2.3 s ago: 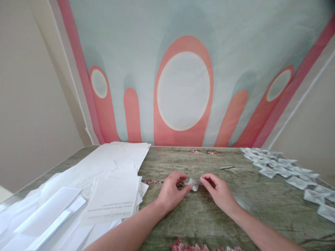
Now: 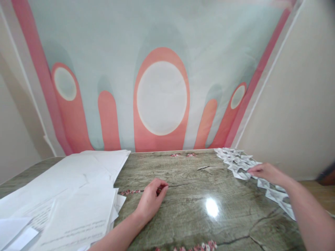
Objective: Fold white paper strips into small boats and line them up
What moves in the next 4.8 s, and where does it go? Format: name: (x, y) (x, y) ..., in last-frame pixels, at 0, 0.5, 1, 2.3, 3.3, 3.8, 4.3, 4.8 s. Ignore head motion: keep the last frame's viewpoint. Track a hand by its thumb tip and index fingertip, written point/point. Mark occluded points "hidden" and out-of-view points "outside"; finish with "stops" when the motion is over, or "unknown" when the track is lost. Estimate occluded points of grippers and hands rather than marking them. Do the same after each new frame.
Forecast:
white printed paper sheet: (80, 220) (80, 220) (80, 220) (80, 220) (74, 222) (73, 218) (71, 216) (67, 211)
left hand: (166, 187)/(168, 189) (166, 188)/(169, 189) (168, 188)/(169, 190) (95, 236)/(104, 201) (93, 241)/(107, 223) (95, 236)/(107, 226) (95, 222)/(99, 226) (96, 212)/(88, 229)

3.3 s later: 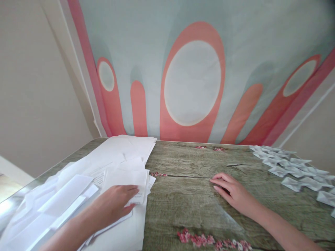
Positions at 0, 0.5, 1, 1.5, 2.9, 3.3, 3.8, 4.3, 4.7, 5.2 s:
white printed paper sheet: (127, 185) (128, 183) (126, 181) (125, 176) (206, 184) (203, 183) (200, 181) (201, 181) (196, 179) (196, 180)
left hand: (133, 203)/(141, 192) (134, 200)/(142, 195) (134, 190)/(136, 193) (135, 182)/(129, 193) (190, 186)/(194, 185) (189, 180)/(192, 178) (210, 224)/(208, 193) (211, 223)/(207, 190) unknown
right hand: (217, 188)/(209, 183) (217, 188)/(209, 183) (217, 188)/(209, 183) (217, 188)/(209, 184) (218, 185)/(228, 198) (216, 183)/(219, 190) (216, 182)/(218, 188) (218, 183)/(214, 177) (204, 175)/(197, 175) (203, 177)/(198, 180)

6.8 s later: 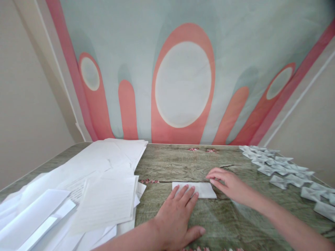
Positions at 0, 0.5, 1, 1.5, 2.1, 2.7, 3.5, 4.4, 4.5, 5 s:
right hand: (212, 180)/(207, 181) (216, 201)/(207, 194) (216, 201)/(207, 195) (216, 201)/(208, 195) (218, 201)/(208, 195) (216, 200)/(208, 194) stops

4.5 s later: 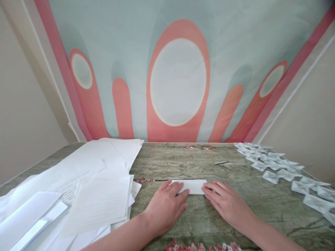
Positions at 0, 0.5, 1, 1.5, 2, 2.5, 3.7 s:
left hand: (186, 204)/(190, 193) (194, 215)/(192, 193) (194, 222)/(192, 194) (196, 226)/(193, 193) (198, 230)/(190, 196) (197, 230)/(190, 196) (196, 222)/(192, 195)
right hand: (209, 195)/(202, 190) (208, 196)/(202, 191) (209, 196)/(202, 191) (199, 209)/(192, 196) (196, 214)/(190, 196) (209, 209)/(210, 201) (199, 216)/(193, 197)

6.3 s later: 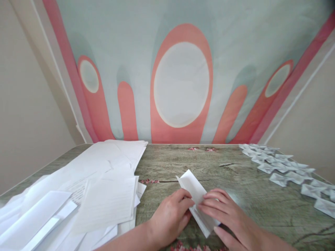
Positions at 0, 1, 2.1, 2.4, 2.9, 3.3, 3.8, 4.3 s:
white printed paper sheet: (196, 197) (193, 191) (194, 184) (195, 186) (193, 187) (194, 188) (195, 189) hidden
left hand: (187, 214)/(198, 209) (190, 203)/(193, 207) (208, 231)/(203, 195) (207, 231)/(203, 195) unknown
right hand: (218, 230)/(200, 211) (212, 204)/(206, 203) (207, 187)/(212, 194) (205, 182)/(201, 176) (197, 181)/(191, 178) (198, 182)/(191, 179) (200, 182)/(193, 180) (208, 177)/(202, 173)

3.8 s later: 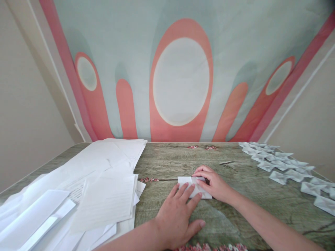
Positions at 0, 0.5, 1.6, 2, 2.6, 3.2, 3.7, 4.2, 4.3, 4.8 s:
white printed paper sheet: (194, 187) hidden hidden hidden (195, 187) (196, 187) (190, 183) stops
right hand: (200, 181)/(193, 178) (208, 175)/(202, 171) (208, 176)/(201, 167) (207, 172)/(200, 167) (201, 185)/(195, 182) (200, 184)/(195, 177) (205, 189)/(195, 191) (203, 200)/(192, 194) (203, 201)/(192, 194) (205, 199)/(197, 197)

